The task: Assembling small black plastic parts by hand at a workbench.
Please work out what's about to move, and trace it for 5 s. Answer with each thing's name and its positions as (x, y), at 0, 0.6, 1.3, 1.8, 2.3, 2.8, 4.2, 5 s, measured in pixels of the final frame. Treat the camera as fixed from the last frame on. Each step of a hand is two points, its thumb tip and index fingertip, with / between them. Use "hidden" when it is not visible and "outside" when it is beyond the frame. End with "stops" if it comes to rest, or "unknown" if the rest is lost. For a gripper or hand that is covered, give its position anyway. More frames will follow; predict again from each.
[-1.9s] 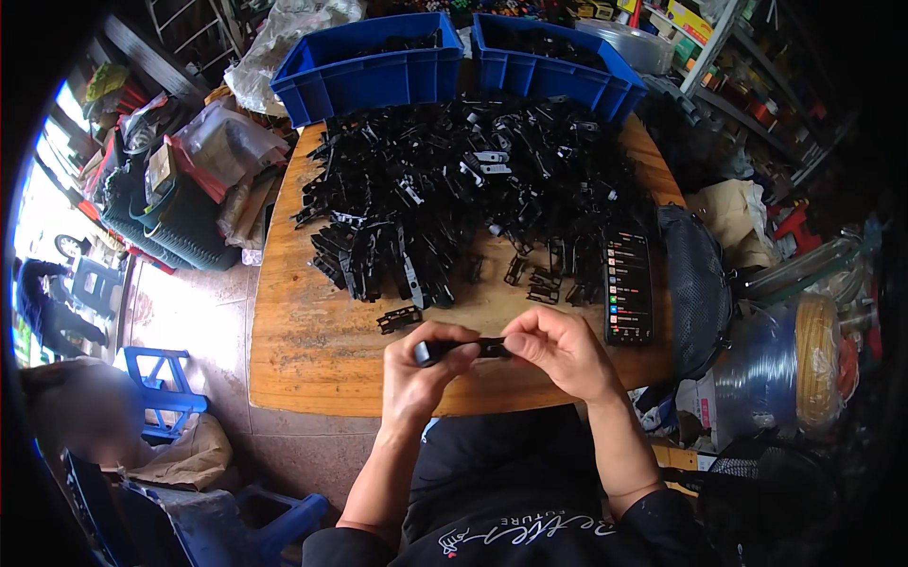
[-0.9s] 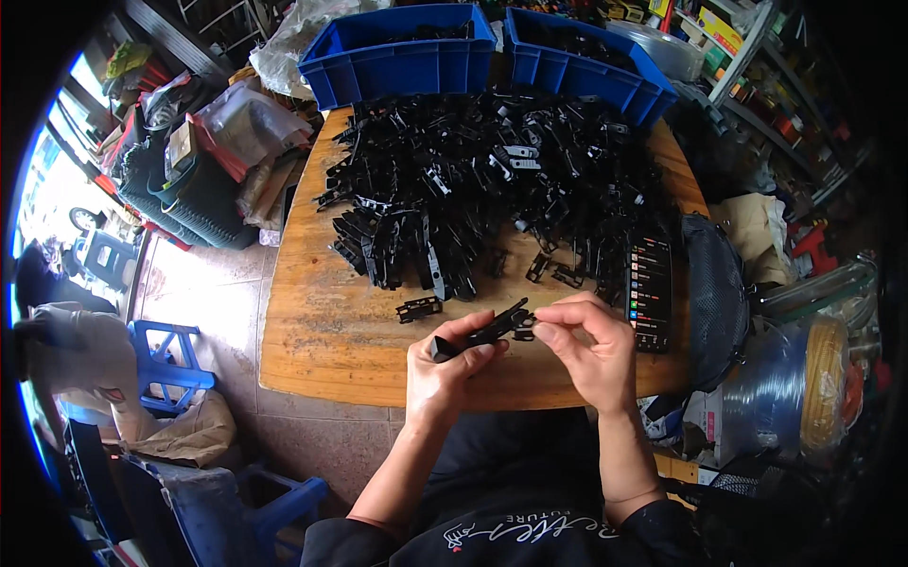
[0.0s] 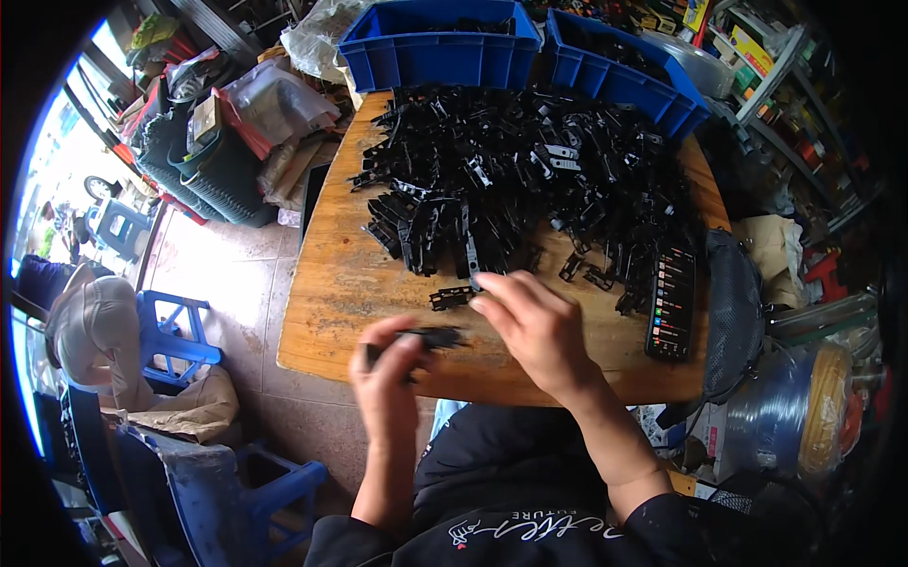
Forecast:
bunch of long black plastic parts: (418, 342) (423, 319) (440, 311) (486, 330) (476, 365) (417, 353) (481, 325) (490, 326)
black plastic cover piece: hidden hidden (570, 226) (527, 340) (513, 365) hidden hidden hidden
small black slotted clip: (451, 298) (451, 298) (451, 298) (451, 298) (451, 298) (451, 298) (566, 296) (544, 311)
left hand: (414, 340)/(412, 319) (425, 330)/(417, 303) (439, 325)/(431, 296) (498, 348)/(492, 306) (487, 362)/(474, 333) (425, 344)/(430, 316) (485, 332)/(471, 313) (500, 337)/(485, 317)
right hand: (482, 310)/(482, 280) (533, 279)/(533, 261) (565, 226)/(569, 217) (542, 341)/(528, 346) (519, 374)/(522, 359) (532, 347)/(531, 331) (569, 327)/(579, 311) (558, 322)/(571, 321)

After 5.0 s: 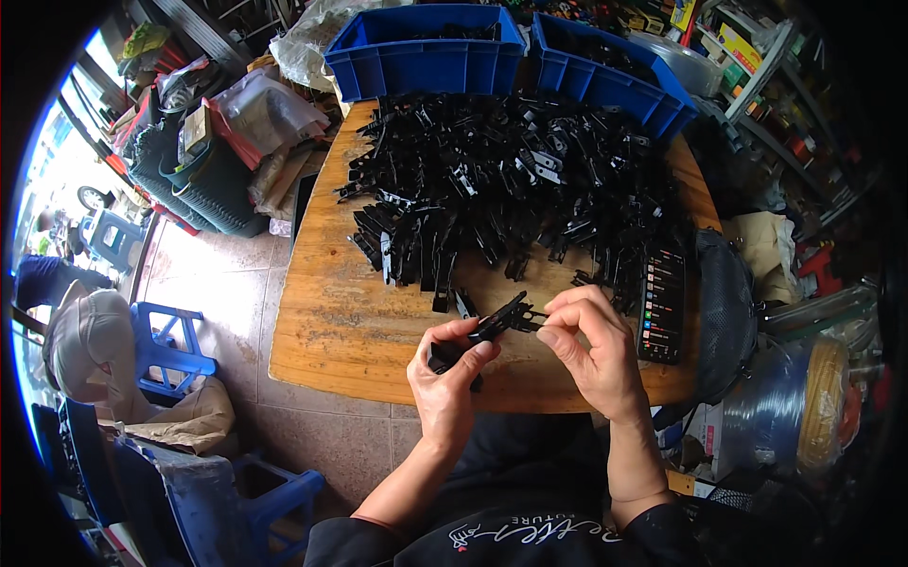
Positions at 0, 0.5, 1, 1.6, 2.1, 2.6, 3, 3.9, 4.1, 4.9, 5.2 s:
bunch of long black plastic parts: (477, 335) (481, 334) (483, 333) (478, 330) (249, 402) (277, 389) (394, 361) (405, 329) (415, 340) (457, 331) (497, 342)
small black slotted clip: (529, 319) (524, 337) (516, 339) (510, 335) hidden hidden hidden hidden hidden hidden hidden
small black slotted clip: hidden hidden hidden hidden hidden hidden hidden (514, 267) (518, 262) (547, 309) (554, 339)
left hand: (486, 345)/(471, 325) (487, 344)/(473, 324) (495, 343)/(482, 324) (485, 334)/(469, 316) (259, 409)/(247, 391) (279, 401)/(269, 384) (400, 364)/(384, 344) (407, 334)/(391, 316) (417, 347)/(404, 329) (463, 341)/(446, 318) (504, 353)/(489, 329)
right hand: (543, 330)/(556, 328) (541, 320)/(546, 328) (532, 313)/(542, 321) (529, 337)/(522, 319) unknown

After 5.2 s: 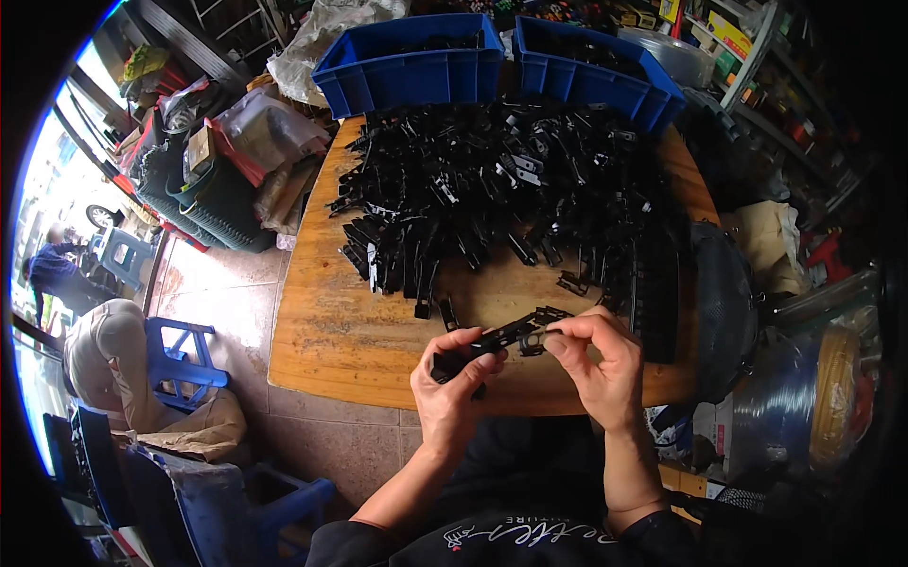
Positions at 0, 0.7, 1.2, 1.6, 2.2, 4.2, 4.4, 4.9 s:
bunch of long black plastic parts: (482, 346) (389, 352) (449, 342) (462, 339) (478, 344) (489, 341) (490, 282) (627, 43)
black plastic cover piece: (522, 249) (522, 249) (522, 240) (520, 339) (539, 360) hidden hidden hidden
left hand: (489, 356)/(475, 333) (387, 357)/(379, 337) (452, 350)/(445, 330) (462, 349)/(456, 327) (482, 352)/(475, 332) (474, 315)/(487, 307) (466, 240)/(484, 238) (591, 8)/(594, 15)
right hand: (548, 343)/(555, 335) (451, 338)/(458, 314) (533, 248)/(535, 240) (537, 344)/(535, 326) (552, 359)/(540, 331) (539, 365)/(534, 355) stops

